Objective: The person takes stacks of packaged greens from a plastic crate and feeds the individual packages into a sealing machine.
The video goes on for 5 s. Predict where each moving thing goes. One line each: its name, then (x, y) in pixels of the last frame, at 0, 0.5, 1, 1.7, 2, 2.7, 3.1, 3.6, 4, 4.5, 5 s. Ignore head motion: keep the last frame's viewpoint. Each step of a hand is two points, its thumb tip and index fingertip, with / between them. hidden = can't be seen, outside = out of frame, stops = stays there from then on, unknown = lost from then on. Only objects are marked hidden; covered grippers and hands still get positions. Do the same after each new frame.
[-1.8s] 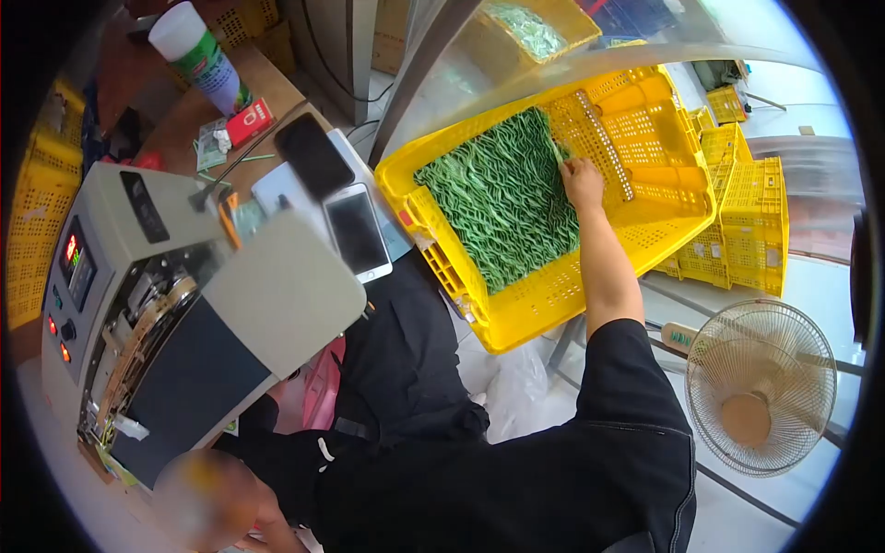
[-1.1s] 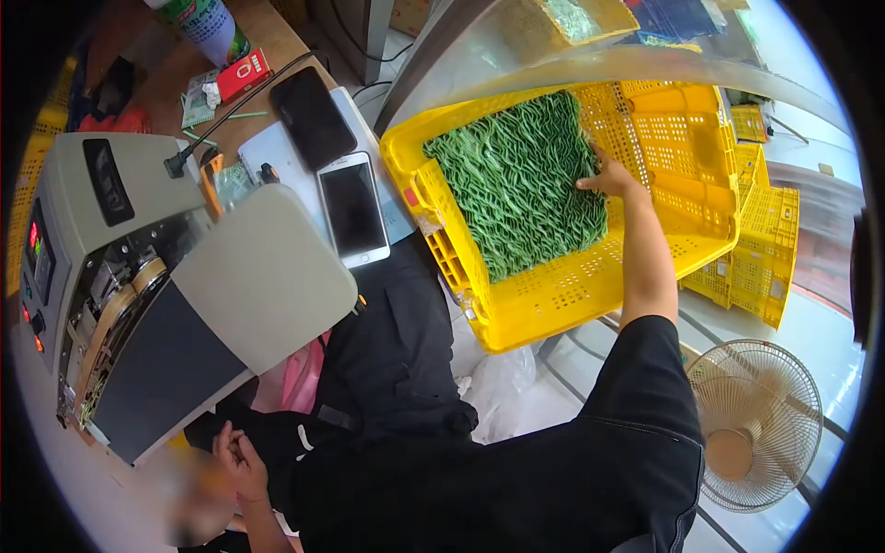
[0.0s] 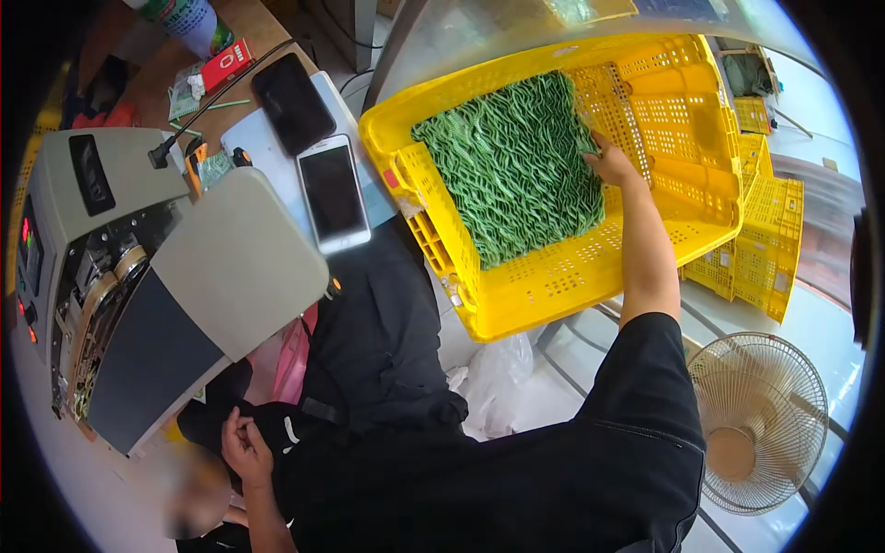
stack of green packets: (588, 145) (584, 135) (593, 140) (591, 155) (595, 158) (603, 147) (618, 158) (623, 175) (200, 347) (204, 337) (201, 326)
left hand: (246, 424)/(235, 407) (257, 424)/(226, 405) (252, 421)/(219, 402) (253, 423)/(223, 406) (258, 418)/(231, 404) (245, 419)/(223, 407) (224, 391)/(189, 381) (246, 423)/(222, 405) (259, 371)/(123, 357) (227, 343)/(176, 317) (225, 333)/(175, 304)
right hand: (587, 157)/(598, 134) (583, 152)/(594, 122) (603, 153)/(609, 131) (584, 168)/(597, 144) (592, 160)/(599, 143) (607, 161)/(609, 148) (630, 165)/(631, 154) (637, 184)/(634, 167) (244, 353)/(194, 310) (203, 371)/(173, 281) (209, 382)/(162, 239)

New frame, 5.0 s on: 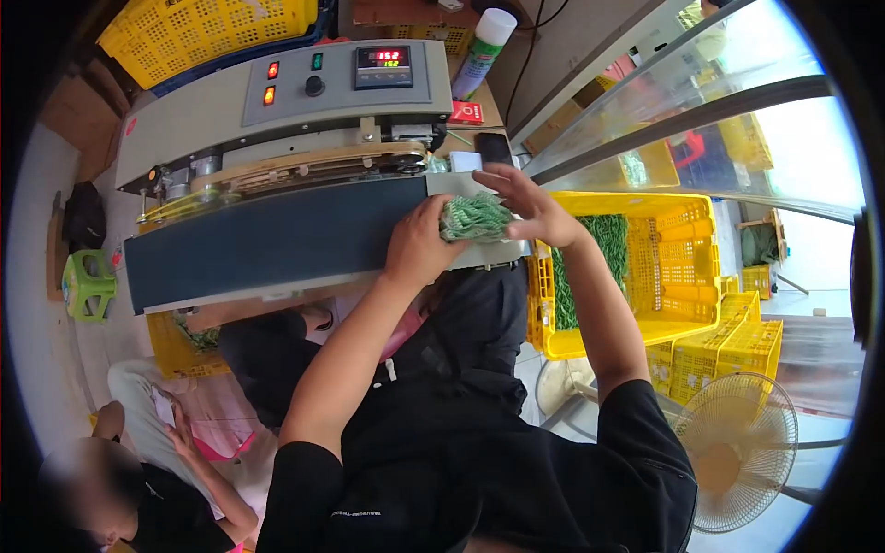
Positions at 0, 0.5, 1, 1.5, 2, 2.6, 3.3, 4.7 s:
stack of green packets: (477, 218) (465, 228) (481, 220) (474, 195) (473, 193) (469, 187) (470, 191) (458, 180)
small green packet: hidden hidden hidden hidden (408, 189) (278, 207) (278, 207) hidden
small green packet: hidden hidden hidden hidden hidden hidden (451, 199) (222, 219)
left hand: (468, 238)/(453, 199) (460, 255)/(445, 189) (469, 238)/(463, 200) (439, 206)/(427, 203) (386, 190)/(381, 198) (430, 195)/(421, 195) (428, 189)/(421, 192) (373, 182)/(365, 188)
right hand: (506, 234)/(487, 165) (461, 257)/(468, 199) (476, 244)/(480, 196) (473, 210)/(476, 184) (471, 203)/(470, 186) (466, 202)/(469, 171) (463, 205)/(462, 179) (451, 191)/(472, 166)

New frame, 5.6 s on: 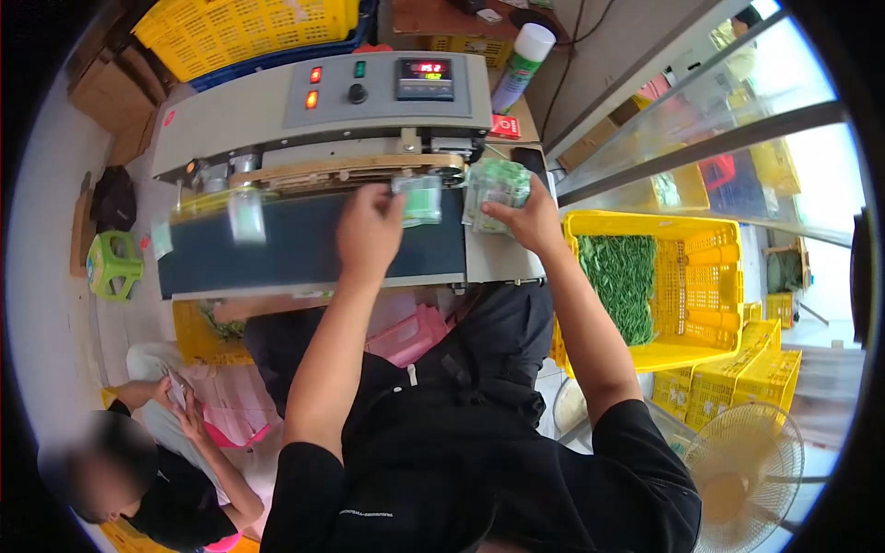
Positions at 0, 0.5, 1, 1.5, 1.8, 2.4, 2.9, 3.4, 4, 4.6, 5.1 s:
small green packet: (419, 200) (311, 210) (311, 210) (311, 210) (311, 210) hidden hidden hidden hidden hidden hidden
small green packet: hidden (468, 197) (374, 201) (374, 201) (374, 201) (374, 201) hidden hidden hidden hidden hidden
small green packet: hidden hidden hidden (451, 192) (393, 192) (393, 192) (393, 192) (393, 192) hidden hidden hidden
small green packet: hidden hidden hidden hidden hidden (449, 199) (342, 206) (342, 206) (342, 206) hidden hidden
small green packet: hidden hidden hidden hidden hidden hidden (464, 201) (382, 193) (382, 193) (382, 193) hidden
small green packet: hidden hidden hidden hidden hidden hidden hidden hidden (401, 200) (276, 214) (276, 214)
small green packet: hidden hidden hidden hidden hidden hidden hidden hidden hidden (431, 200) (323, 209)
left hand: (398, 194)/(390, 196) (457, 192)/(450, 197) (432, 214)/(424, 212) (435, 192)/(430, 199) (416, 205)/(407, 204) (428, 197)/(425, 203) (449, 199)/(441, 199) (413, 206)/(398, 205) (398, 200)/(385, 204) (412, 198)/(405, 201) (446, 193)/(440, 199)
right hand: (489, 206)/(511, 181) (484, 204)/(503, 180) (489, 212)/(502, 185) (486, 210)/(497, 184) (485, 205)/(497, 182) (484, 204)/(494, 183) (476, 203)/(492, 178) (480, 201)/(490, 186) (477, 199)/(486, 183) (478, 198)/(488, 180) (469, 202)/(485, 180)

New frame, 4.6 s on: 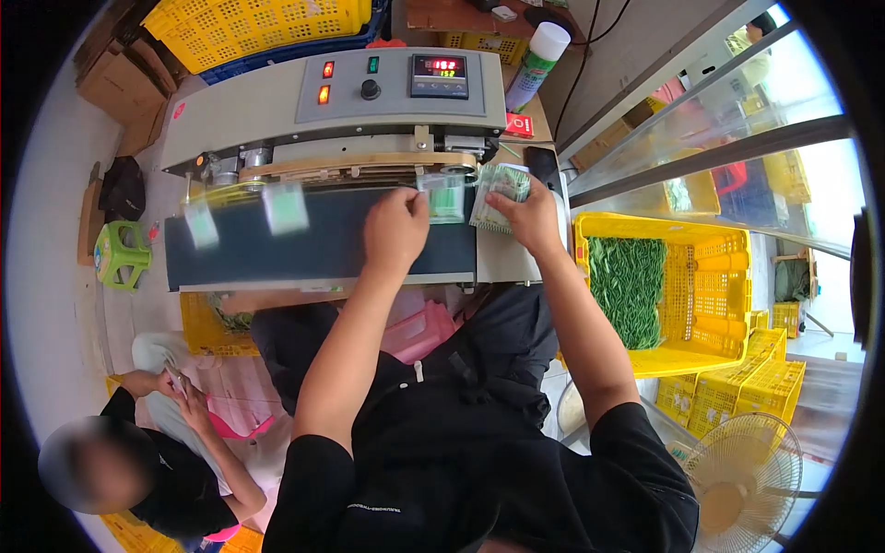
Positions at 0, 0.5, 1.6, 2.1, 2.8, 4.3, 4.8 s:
small green packet: (442, 198) (333, 204) (333, 204) hidden hidden hidden hidden
small green packet: hidden (474, 199) (256, 211) (256, 211) hidden hidden hidden
small green packet: hidden hidden hidden (442, 199) (309, 205) hidden hidden
left hand: (423, 195)/(416, 198) (457, 191)/(452, 198) (443, 207)/(431, 204) (419, 193)/(412, 196) (339, 306)/(334, 292) (438, 334)/(437, 317) (435, 338)/(433, 324)
right hand: (490, 197)/(501, 179) (481, 201)/(498, 179) (483, 189)/(492, 180) (490, 201)/(493, 190) (659, 306)/(678, 300) (662, 274)/(669, 269) (677, 278)/(682, 269)

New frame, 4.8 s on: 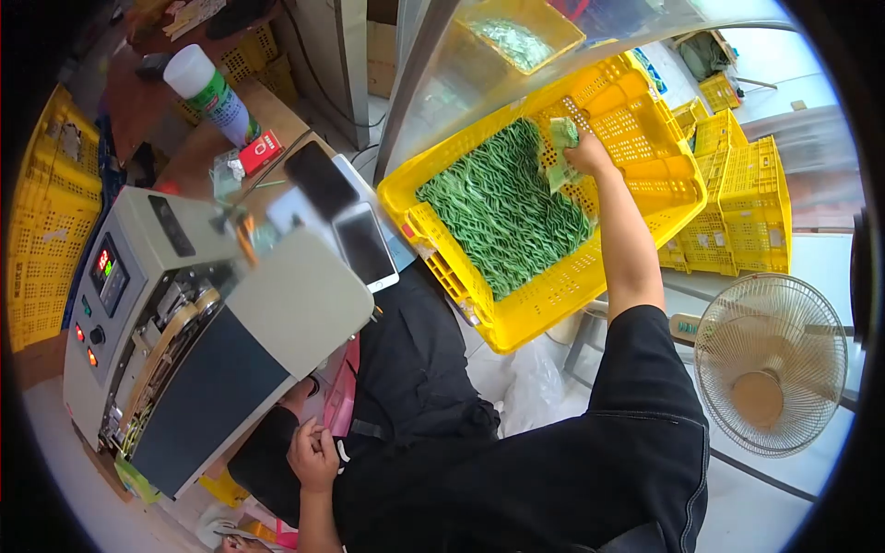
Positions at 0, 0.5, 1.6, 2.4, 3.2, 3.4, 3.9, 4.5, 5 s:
stack of green packets: (563, 151) (339, 272) (279, 326) (272, 345) (255, 300) (258, 296) (265, 292) (255, 291) (256, 289)
small green packet: hidden hidden hidden hidden hidden (246, 324) (228, 317) (176, 393) (176, 393)
small green packet: hidden hidden hidden hidden hidden hidden hidden (251, 322) (224, 320)
left hand: (325, 429)/(314, 419) (341, 415)/(218, 380) (299, 349)/(220, 318) (275, 373)/(244, 341) (240, 335)/(241, 332) (230, 330)/(234, 328) (218, 329)/(225, 328) (227, 342)/(225, 338) (210, 334)/(218, 335)
right hand: (566, 152)/(567, 136) (378, 291)/(332, 251) (307, 338)/(263, 288) (292, 368)/(256, 317) (264, 321)/(248, 276) (267, 317)/(251, 274) (272, 311)/(260, 272) (266, 314)/(250, 267) (262, 311)/(249, 265)

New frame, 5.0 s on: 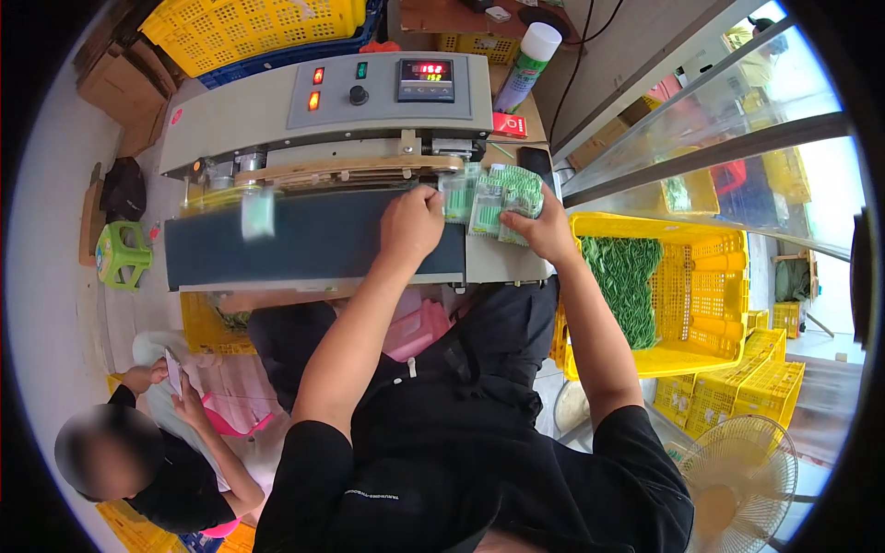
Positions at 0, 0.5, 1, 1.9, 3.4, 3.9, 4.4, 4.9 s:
stack of green packets: (507, 200) (509, 196) (501, 197) (495, 199) stops
small green packet: (458, 196) (354, 203) (354, 203) (354, 203) hidden hidden hidden hidden
small green packet: hidden (481, 200) (427, 199) (250, 215) hidden hidden hidden hidden
small green packet: hidden hidden hidden hidden hidden (435, 197) (328, 204) (328, 204)
small green packet: hidden hidden hidden hidden hidden hidden (462, 196) (359, 205)
left hand: (440, 194)/(434, 201) (473, 207)/(461, 207) (412, 203)/(404, 207) (427, 211)/(409, 207) (449, 205)/(442, 200) (411, 202)/(409, 204) (449, 197)/(445, 201) (453, 201)/(445, 202)
right hand: (502, 216)/(513, 183) (498, 210)/(514, 181) (499, 207)/(513, 180) (491, 213)/(501, 189) (486, 208)/(492, 187) (489, 205)/(496, 187) (480, 203)/(489, 184) (474, 199)/(489, 182)

